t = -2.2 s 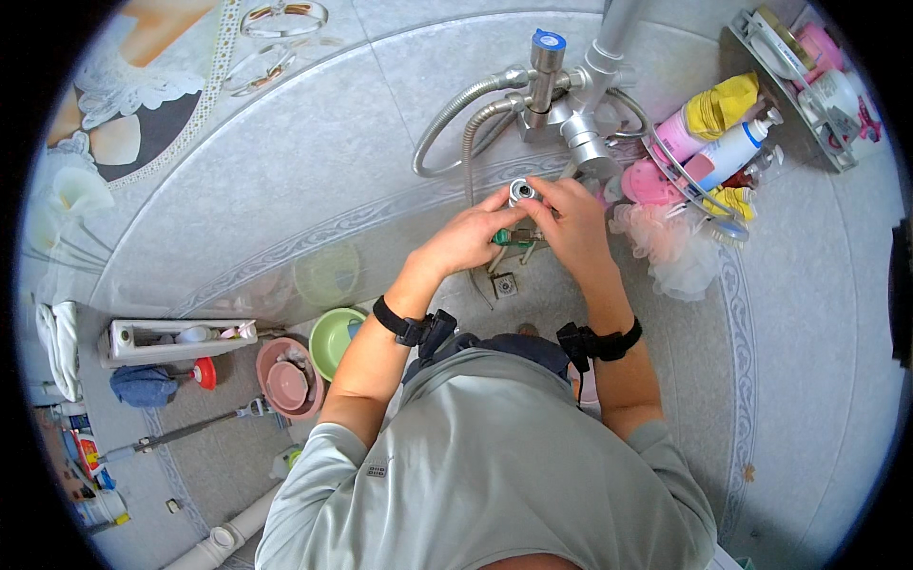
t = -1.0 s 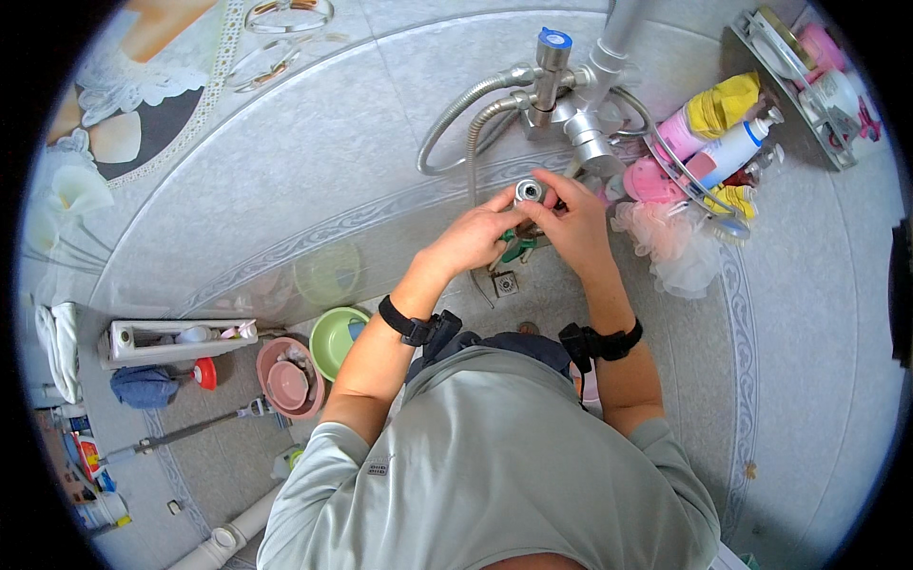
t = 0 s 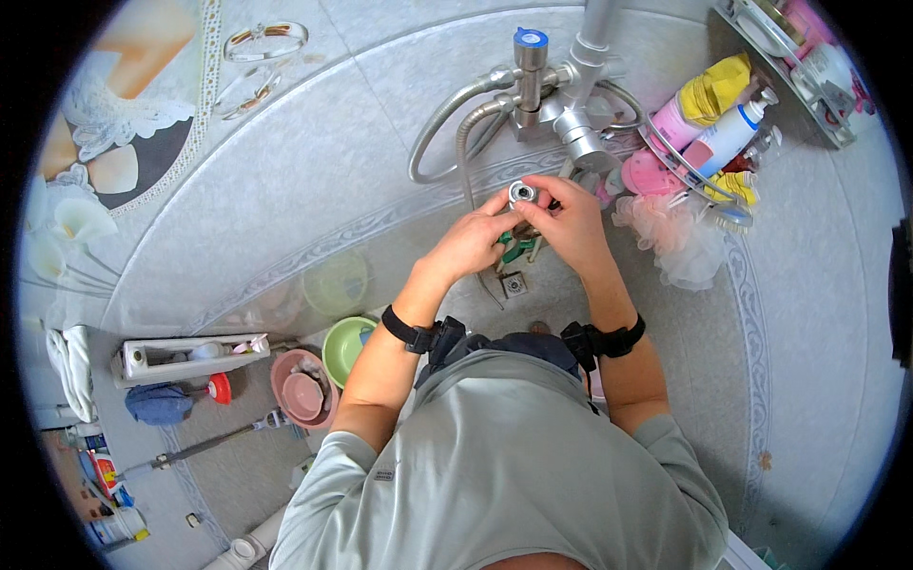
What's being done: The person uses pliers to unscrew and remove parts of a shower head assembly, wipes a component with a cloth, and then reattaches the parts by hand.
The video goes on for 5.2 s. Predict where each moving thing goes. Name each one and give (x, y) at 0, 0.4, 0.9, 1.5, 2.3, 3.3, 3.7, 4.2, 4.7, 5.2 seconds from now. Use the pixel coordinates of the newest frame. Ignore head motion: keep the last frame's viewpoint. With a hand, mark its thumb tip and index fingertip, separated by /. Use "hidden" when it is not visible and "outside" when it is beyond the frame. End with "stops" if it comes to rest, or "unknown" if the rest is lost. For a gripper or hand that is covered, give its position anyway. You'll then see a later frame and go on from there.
metal shower hose with chrome end nut: (521, 194) (522, 193) (520, 192) (519, 192) (517, 188) (514, 187) (515, 187) (518, 188) (527, 188) (559, 189)
pliers with green and black handles: (505, 239) (505, 239) (505, 239) (503, 238) (503, 234) (503, 232) (504, 232) (504, 235) (512, 236) (536, 238)
small whitish washer ring: (526, 192) (525, 191) (526, 191) (528, 190) (565, 199) (559, 206) (553, 204) (538, 191) (546, 189) (555, 187)
left hand: (502, 242)/(533, 215) (494, 242)/(526, 215) (500, 241)/(533, 212) (499, 242)/(535, 208) (494, 237)/(537, 200) (493, 238)/(535, 201) (493, 236)/(535, 201) (497, 237)/(537, 202) (506, 234)/(542, 203) (531, 231)/(561, 205)
right hand: (522, 206)/(529, 179) (520, 207)/(530, 173) (521, 204)/(530, 180) (526, 202)/(534, 178) (566, 214)/(572, 205) (570, 207)/(555, 206) (565, 204)/(550, 207) (542, 197)/(543, 187) (538, 199)/(546, 191) (558, 199)/(560, 174)

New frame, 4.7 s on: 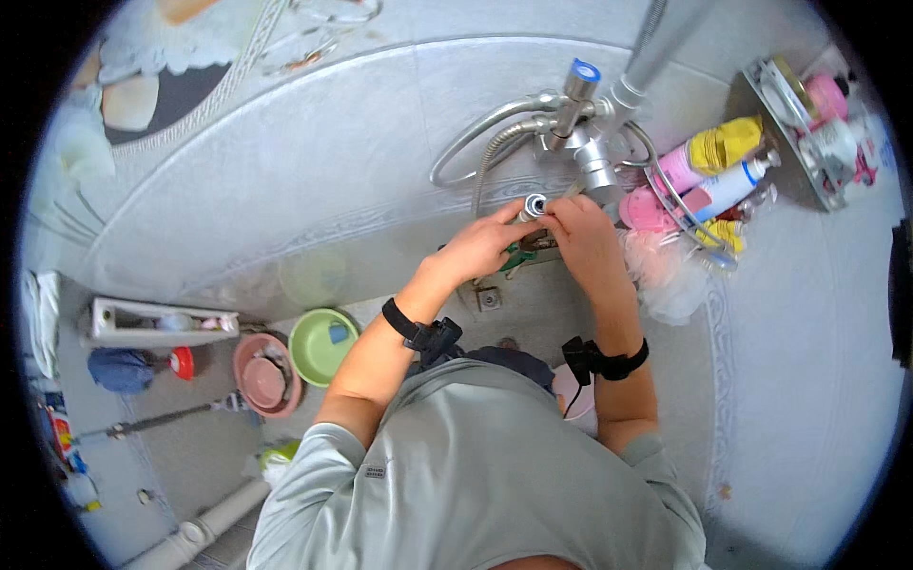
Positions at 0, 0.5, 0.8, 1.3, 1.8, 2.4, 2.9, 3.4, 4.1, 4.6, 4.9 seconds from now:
metal shower hose with chrome end nut: (534, 207) (564, 213) (564, 219) (576, 222) (578, 222) (577, 219) (568, 219) (559, 211) (561, 199) stops
pliers with green and black handles: (512, 251) (534, 256) (532, 256) (537, 260) (537, 260) (535, 260) (530, 262) (526, 256) stops
small whitish washer ring: (556, 211) (564, 211) (562, 213) (579, 222) (578, 221) hidden hidden (595, 238) (592, 240) (590, 241) (580, 228)
left hand: (506, 248)/(546, 223) (530, 248)/(564, 229) (533, 253)/(562, 233) (545, 258)/(564, 240) (544, 257)/(563, 239) (537, 257)/(563, 234) (528, 255)/(556, 234) (520, 247)/(553, 224) (529, 239)/(553, 219) (520, 244)/(551, 217) (519, 245)/(549, 221)
right hand: (547, 220)/(556, 213) (565, 222)/(571, 199) (564, 227)/(571, 202) (575, 235)/(586, 210) (576, 236)/(587, 207) (595, 235)/(607, 211) (608, 259)/(610, 249) (606, 247)/(598, 241) (602, 230)/(596, 234) (601, 238)/(595, 240) (577, 221)/(582, 203)

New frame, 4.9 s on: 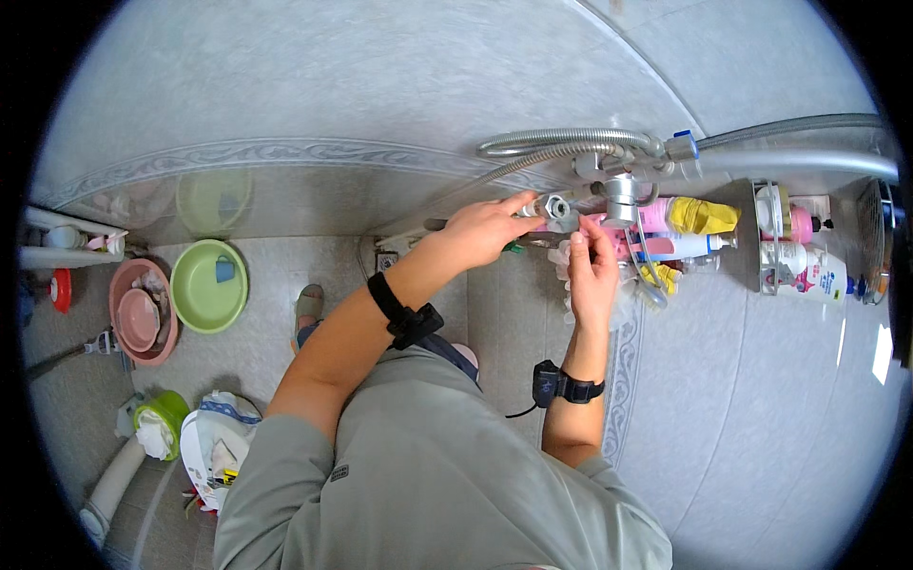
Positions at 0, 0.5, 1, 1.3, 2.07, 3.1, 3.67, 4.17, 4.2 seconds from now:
small whitish washer ring: (567, 238) (562, 213) (561, 214) (562, 214) (560, 215) (571, 219) (557, 214) stops
right hand: (575, 234)/(580, 217) (555, 224)/(565, 208) (554, 222)/(564, 208) (555, 223)/(564, 208) (551, 225)/(562, 209) (561, 228)/(575, 212) (546, 224)/(558, 206) stops

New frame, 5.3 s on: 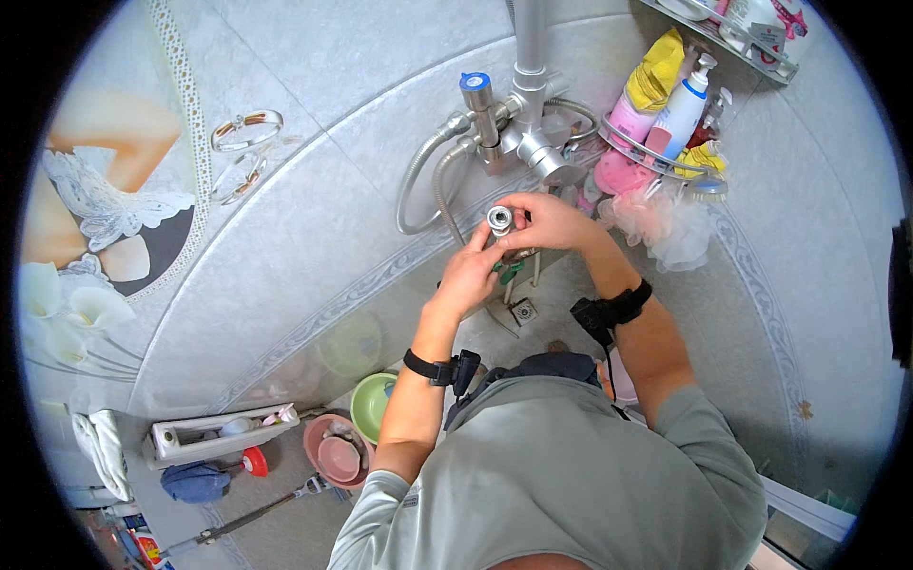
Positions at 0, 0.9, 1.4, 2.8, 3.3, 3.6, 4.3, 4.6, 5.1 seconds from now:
metal shower hose with chrome end nut: (499, 219) (499, 213) (499, 214) (500, 214) (503, 210) (511, 205) (500, 212) stops
small whitish washer ring: (501, 218) (499, 211) (499, 213) (501, 213) (505, 208) (512, 201) (502, 209) stops
black rubber washer: (526, 215) (529, 215) (527, 218) (528, 217) (529, 214) (547, 208) (534, 184) (534, 188) (534, 194)
right hand: (506, 244)/(496, 217) (500, 231)/(494, 208) (498, 234)/(493, 210) (497, 233)/(494, 212) (499, 233)/(496, 204) (517, 216)/(514, 189) (527, 163)/(517, 166) (528, 162)/(522, 164) (525, 170)/(502, 163)

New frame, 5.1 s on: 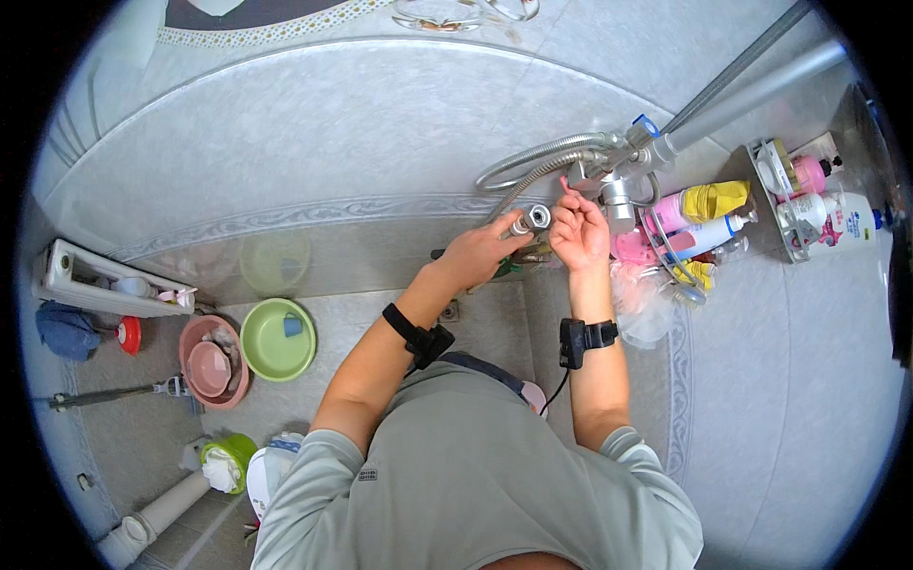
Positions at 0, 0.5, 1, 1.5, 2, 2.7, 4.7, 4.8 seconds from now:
black rubber washer: (574, 221) (571, 226) (573, 229) (562, 229) (547, 220) hidden (555, 224) (554, 223)
left hand: (501, 252)/(528, 238) (494, 257)/(527, 236) (493, 258)/(528, 235) (491, 255)/(526, 239) (494, 257)/(532, 239) (492, 257)/(532, 237) (509, 263)/(549, 249) (509, 263)/(550, 249)
right hand: (584, 198)/(569, 181) (581, 220)/(570, 202) (574, 227)/(568, 221) (568, 226)/(558, 223) (548, 232)/(549, 217) (570, 223)/(571, 215) (568, 216)/(564, 210) (568, 216)/(563, 210)

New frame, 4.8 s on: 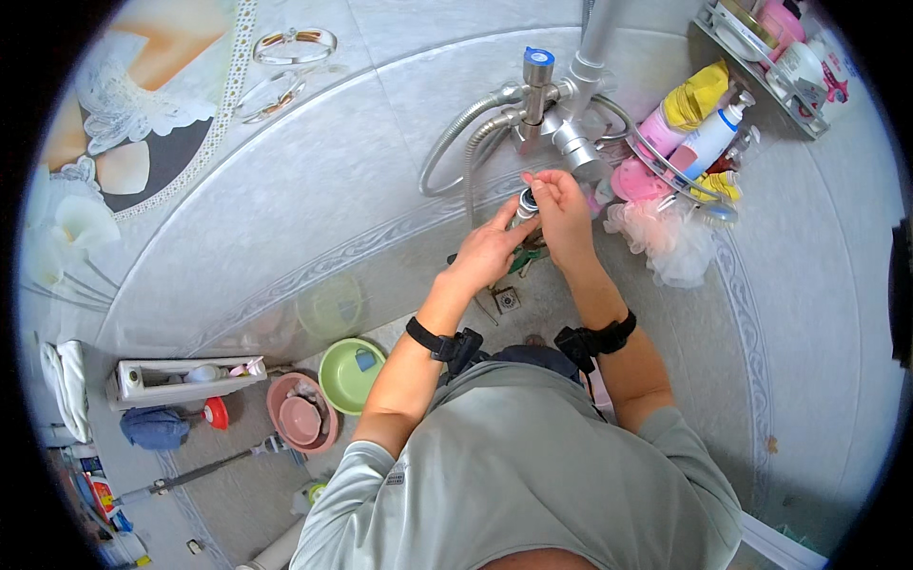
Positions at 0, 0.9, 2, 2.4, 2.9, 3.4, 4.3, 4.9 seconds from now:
right hand: (538, 182)/(533, 178) (551, 187)/(551, 177) (525, 199)/(532, 180) (524, 200)/(531, 181) stops

